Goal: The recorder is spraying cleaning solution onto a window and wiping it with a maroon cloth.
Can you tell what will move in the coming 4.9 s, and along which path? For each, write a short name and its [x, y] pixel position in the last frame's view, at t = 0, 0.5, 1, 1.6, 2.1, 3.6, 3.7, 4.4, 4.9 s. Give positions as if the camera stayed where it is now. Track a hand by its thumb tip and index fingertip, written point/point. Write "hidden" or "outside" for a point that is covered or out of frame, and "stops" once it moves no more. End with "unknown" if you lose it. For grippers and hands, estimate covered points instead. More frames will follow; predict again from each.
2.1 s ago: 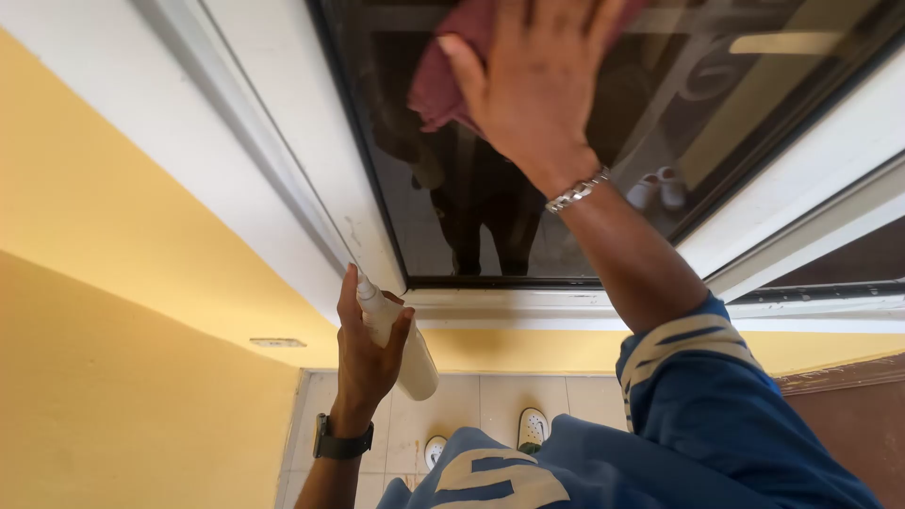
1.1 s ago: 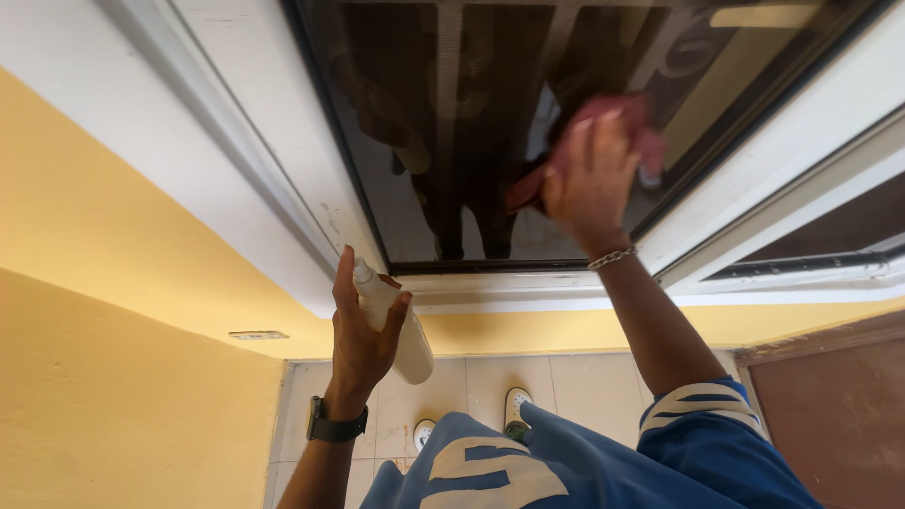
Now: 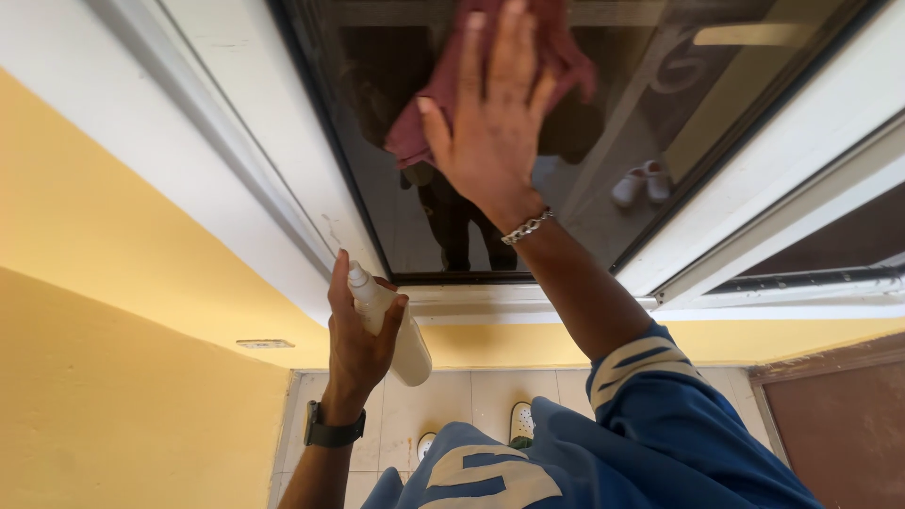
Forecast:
white spray bottle: [392, 325] [373, 325] [422, 302] [428, 294] [381, 316] [419, 297] stops
maroon cloth: [488, 78] [403, 216] [624, 164] [635, 201] [457, 39] [652, 180] [672, 163] [471, 208] [654, 178]
left hand: [400, 299]/[342, 254] [381, 297]/[319, 252] [433, 277]/[384, 224] [441, 269]/[392, 216] [391, 289]/[333, 240] [430, 273]/[381, 219] [430, 271]/[381, 218] [426, 270]/[372, 220] [433, 269]/[383, 217]
right hand: [427, 102]/[488, 28] [400, 243]/[362, 207] [569, 188]/[614, 144] [598, 199]/[672, 190] [408, 44]/outside [611, 181]/[690, 164] [620, 161]/[711, 144] [448, 233]/[443, 196] [600, 185]/[669, 150]

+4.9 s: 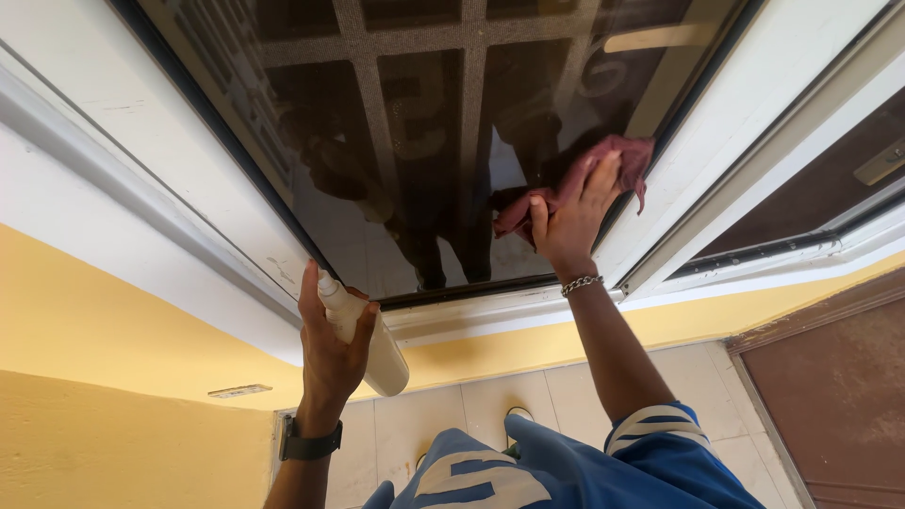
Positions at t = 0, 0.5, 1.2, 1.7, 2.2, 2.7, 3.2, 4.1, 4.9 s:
white spray bottle: [363, 335] [344, 344] [297, 370] [341, 347] [378, 323] [345, 338] [323, 346] [327, 343] [346, 293]
maroon cloth: [580, 184] [540, 178] [295, 173] [460, 167] [604, 162] [562, 50] [327, 150] [596, 68] [429, 192]
left hand: [374, 307]/[312, 264] [352, 314]/[287, 269] [305, 339]/[229, 305] [348, 317]/[283, 274] [388, 297]/[333, 252] [353, 308]/[287, 267] [331, 318]/[261, 280] [336, 311]/[268, 271] [388, 291]/[401, 253]
right hand: [532, 197]/[588, 156] [490, 185]/[558, 145] [287, 214]/[250, 158] unknown

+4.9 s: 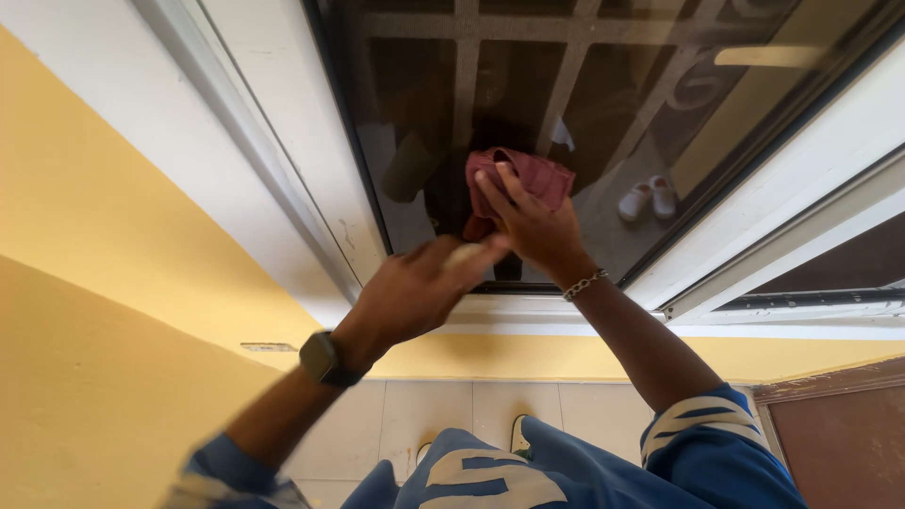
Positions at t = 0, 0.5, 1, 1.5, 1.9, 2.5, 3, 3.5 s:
white spray bottle: [431, 271] [458, 238] [453, 220] [454, 222] [461, 221] [442, 237] [409, 245] [390, 240]
maroon cloth: [518, 187] [702, 145] [726, 97] [517, 316] [486, 345] [587, 200] [551, 115] [593, 145]
left hand: [469, 277]/[495, 243] [509, 231]/[578, 225] [502, 201]/[569, 179] [516, 215]/[556, 177] [513, 204]/[559, 180] [488, 226]/[538, 189] [449, 227]/[503, 192] [431, 220]/[471, 182]
right hand: [490, 211]/[483, 175] [654, 168]/[700, 119] [680, 123]/[744, 71] [516, 287]/[477, 220] [456, 328]/[405, 256] [636, 171]/[628, 121] [513, 129]/[529, 78] [542, 159]/[585, 112]

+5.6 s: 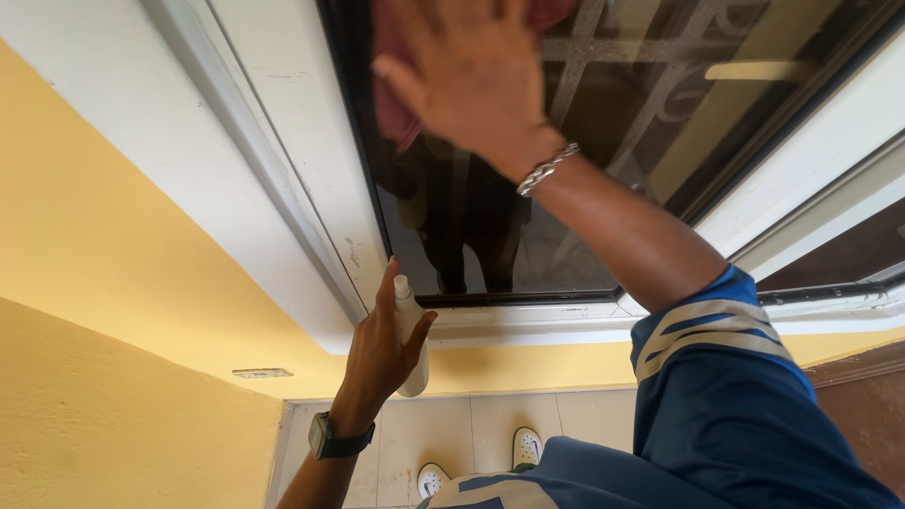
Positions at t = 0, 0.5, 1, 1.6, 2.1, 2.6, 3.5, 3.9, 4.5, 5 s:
white spray bottle: [410, 339] [418, 339] [457, 332] [478, 333] [443, 354] [389, 381] [396, 357] [406, 310] [438, 285] [473, 293]
maroon cloth: [438, 49] hidden hidden [648, 254] [676, 165] [370, 67] [616, 252] [611, 236] [570, 275] [562, 271]
left hand: [433, 316]/[388, 260] [441, 319]/[400, 260] [479, 319]/[448, 257] [501, 317]/[470, 257] [463, 334]/[422, 277] [408, 356]/[357, 306] [417, 331]/[361, 277] [429, 289]/[368, 230] [465, 269]/[408, 207] [498, 277]/[448, 214]

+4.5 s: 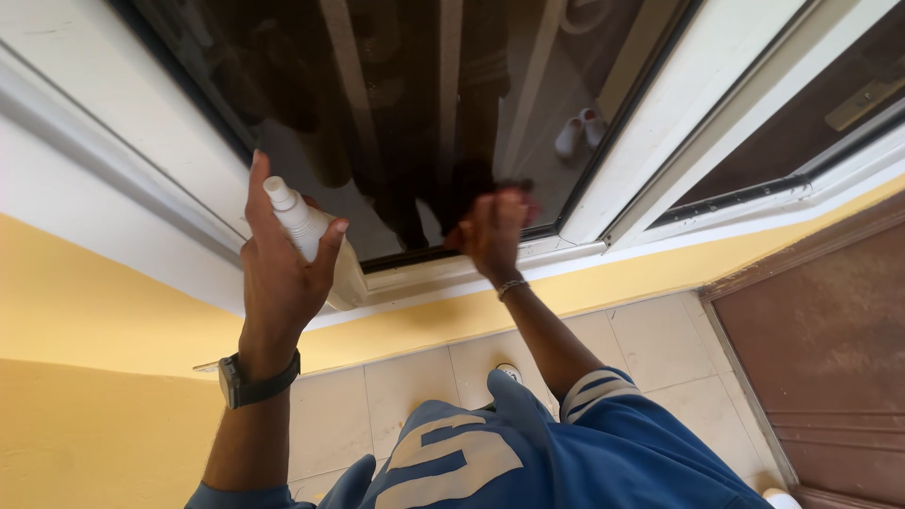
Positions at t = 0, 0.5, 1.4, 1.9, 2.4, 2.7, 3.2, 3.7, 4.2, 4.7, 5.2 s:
white spray bottle: [315, 245] [360, 247] [372, 262] [369, 261] [340, 278] [302, 289] [269, 280] [312, 261] [384, 249] [442, 234] [473, 207]
maroon cloth: [493, 218] [480, 214] [470, 239] [529, 221] [421, 241] [404, 190] [371, 240] [545, 148] [570, 137] outside outside
left hand: [345, 222]/[258, 162] [386, 226]/[310, 164] [393, 243]/[325, 183] [390, 241]/[323, 183] [360, 254]/[281, 201] [320, 266]/[236, 218] [293, 255]/[201, 204] [336, 241]/[264, 180] [410, 234]/[352, 167] [464, 223]/[418, 152] [492, 200]/[444, 126]
right hand: [465, 222]/[485, 195] [452, 216]/[498, 192] [504, 227]/[498, 229] [555, 204]/[570, 217] [427, 225]/[460, 221] [365, 212]/[376, 174] [366, 258]/[331, 244] [496, 167]/[532, 123] [543, 148]/[557, 108] [742, 24]/outside [766, 22]/outside

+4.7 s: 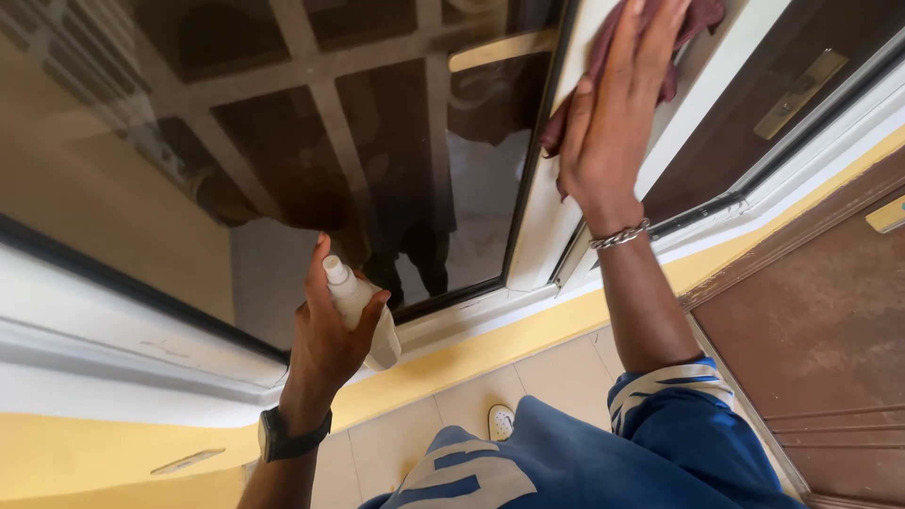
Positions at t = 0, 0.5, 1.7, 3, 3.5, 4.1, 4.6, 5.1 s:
white spray bottle: [362, 312] [387, 281] [365, 304] [255, 371] [216, 402] [204, 407] [261, 370] [286, 362]
maroon cloth: [629, 59] [651, 43] [547, 174] [493, 156] [300, 101] [286, 251] [487, 170] [461, 240]
left hand: [384, 297]/[324, 239] [408, 270]/[344, 211] [380, 287]/[311, 239] [276, 347]/[191, 311] [237, 374]/[147, 342] [228, 380]/[140, 345] [281, 349]/[205, 306] [304, 341]/[229, 299]
right hand: [594, 83]/[635, 19] [616, 78]/[639, 15] [490, 196]/[525, 152] [432, 190]/[454, 137] [225, 101]/[248, 22] [278, 287]/[235, 272] [443, 183]/[483, 137] [445, 230]/[491, 205]

